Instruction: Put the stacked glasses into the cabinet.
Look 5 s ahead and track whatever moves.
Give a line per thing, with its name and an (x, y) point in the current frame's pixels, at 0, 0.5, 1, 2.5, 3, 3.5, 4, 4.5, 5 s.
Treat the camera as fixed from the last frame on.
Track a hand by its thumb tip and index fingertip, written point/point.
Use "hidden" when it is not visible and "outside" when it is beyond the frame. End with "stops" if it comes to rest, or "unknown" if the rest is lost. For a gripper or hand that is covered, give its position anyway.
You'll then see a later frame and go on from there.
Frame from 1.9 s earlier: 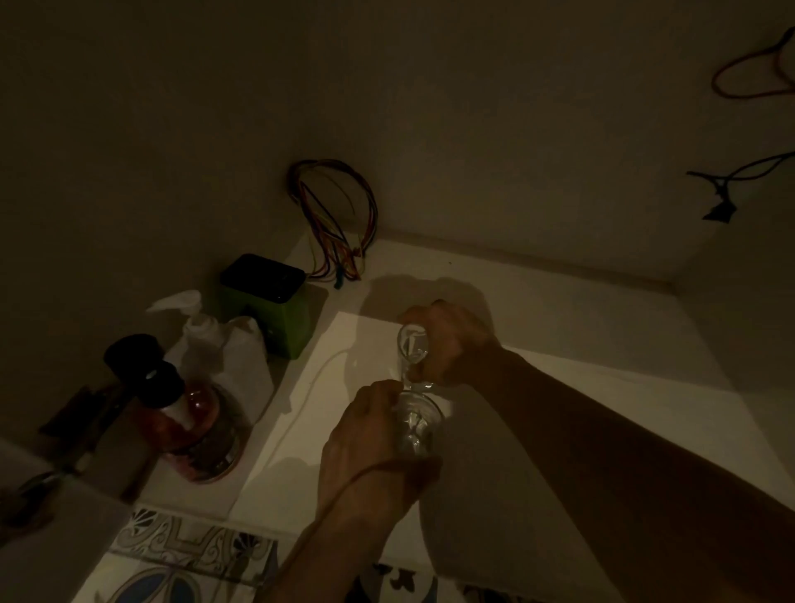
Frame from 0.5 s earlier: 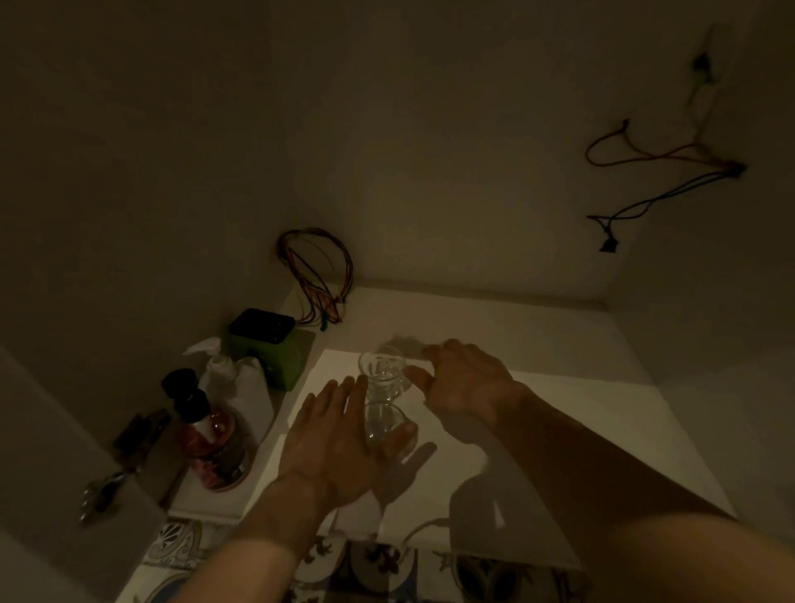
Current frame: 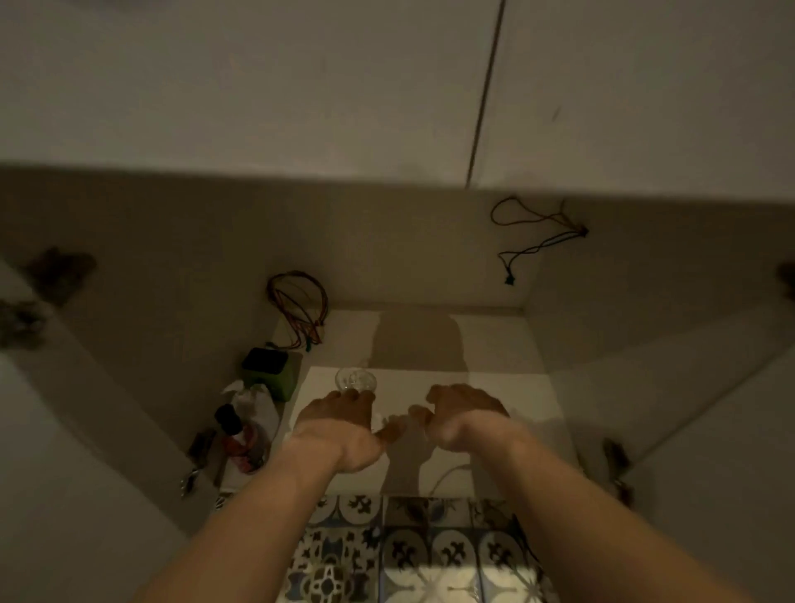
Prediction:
tall clear textured glass: hidden outside outside outside hidden hidden (329, 495) (410, 469) (413, 430)
tall frosted textured glass: hidden outside outside outside hidden hidden (531, 312) (442, 422) (429, 383)

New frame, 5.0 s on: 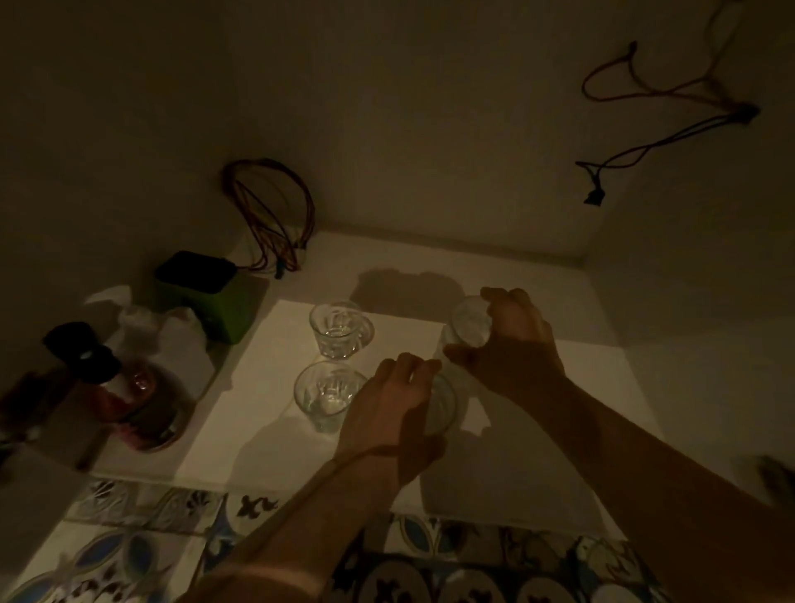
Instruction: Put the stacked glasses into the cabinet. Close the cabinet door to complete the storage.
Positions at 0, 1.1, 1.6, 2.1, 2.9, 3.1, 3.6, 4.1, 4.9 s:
tall clear textured glass: (435, 408) (436, 391) (436, 390) (437, 393) (447, 403) stops
tall frosted textured glass: (467, 331) (412, 311) (408, 310) (411, 314) (428, 308) stops
left hand: (447, 437)/(440, 355) (448, 417)/(446, 339) (447, 418)/(446, 334) (452, 420)/(449, 336) (445, 340)/(418, 288) (478, 311)/(436, 251) unknown
right hand: (449, 351)/(481, 298) (395, 324)/(423, 276) (389, 323)/(416, 278) (394, 306)/(426, 263) (460, 268)/(476, 264) (504, 240)/(513, 252) unknown

